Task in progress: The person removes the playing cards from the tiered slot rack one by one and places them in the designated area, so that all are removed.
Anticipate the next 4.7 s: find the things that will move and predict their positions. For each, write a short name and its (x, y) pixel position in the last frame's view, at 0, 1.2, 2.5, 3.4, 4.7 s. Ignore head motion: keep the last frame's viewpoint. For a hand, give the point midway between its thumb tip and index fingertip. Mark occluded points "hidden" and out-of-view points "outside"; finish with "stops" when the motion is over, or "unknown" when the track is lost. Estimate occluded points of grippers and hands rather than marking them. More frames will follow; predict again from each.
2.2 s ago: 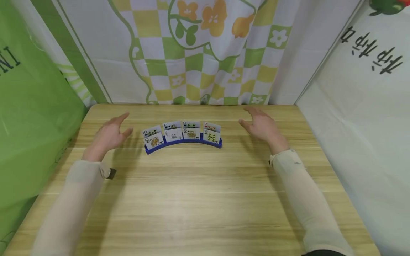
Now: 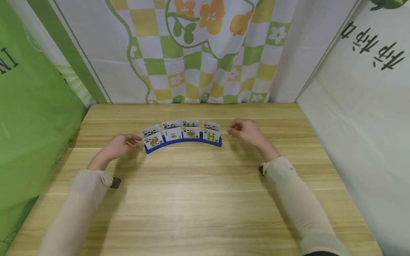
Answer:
nine of clubs playing card: (211, 136) (211, 136) (212, 136) (215, 135) (230, 138)
left hand: (145, 142) (149, 148) stops
right hand: (230, 130) (225, 134) (222, 135) (225, 131) (239, 128)

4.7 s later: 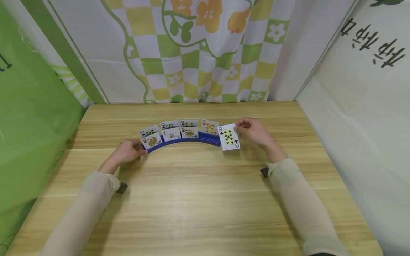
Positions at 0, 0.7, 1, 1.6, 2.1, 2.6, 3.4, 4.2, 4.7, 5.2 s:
nine of clubs playing card: (229, 137) (234, 130) (234, 128) (233, 130) (234, 132) (235, 135) stops
right hand: (237, 128) (243, 121) (243, 120) (242, 121) (244, 125) (245, 129) (246, 128) (242, 122) (239, 121) (237, 121)

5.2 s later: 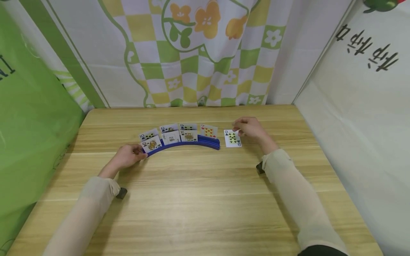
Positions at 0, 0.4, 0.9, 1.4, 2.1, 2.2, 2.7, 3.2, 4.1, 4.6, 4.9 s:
right hand: (236, 124) (233, 125) (230, 126) (229, 128) (224, 129) (224, 129) (221, 129) (220, 129) (221, 127) (222, 125) (225, 123)

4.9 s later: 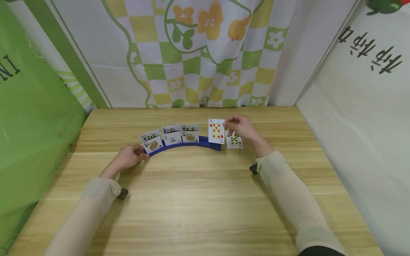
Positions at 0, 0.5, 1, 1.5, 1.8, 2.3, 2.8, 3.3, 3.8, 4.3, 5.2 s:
seven of hearts playing card: (217, 131) (222, 130) (229, 128) (235, 129) (238, 129) (243, 131) (249, 133) (251, 136) (251, 140) stops
right hand: (226, 124) (231, 122) (238, 119) (244, 119) (247, 121) (252, 122) (257, 124) (259, 128) (261, 134) (261, 133) (251, 126)

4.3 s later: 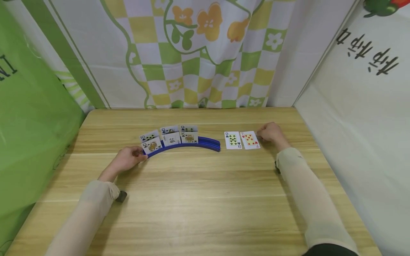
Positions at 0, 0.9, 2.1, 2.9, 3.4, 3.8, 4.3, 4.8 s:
right hand: (260, 133) (250, 127) (235, 127) (227, 131) (222, 131) (218, 133) (214, 134) (208, 134)

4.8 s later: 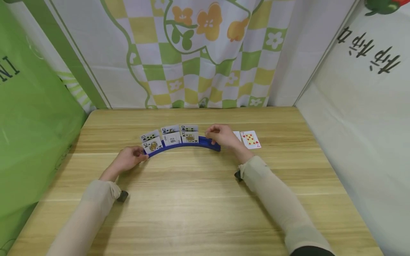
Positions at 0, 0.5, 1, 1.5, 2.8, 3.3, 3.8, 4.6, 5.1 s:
king of spades playing card: (190, 138) (190, 138) (190, 138) (189, 138) (200, 141) (207, 139) (216, 135) (233, 130) (244, 129)
right hand: (208, 133) (204, 134) (201, 134) (200, 135) (207, 131) (216, 129) (225, 125) (241, 120) (252, 119)

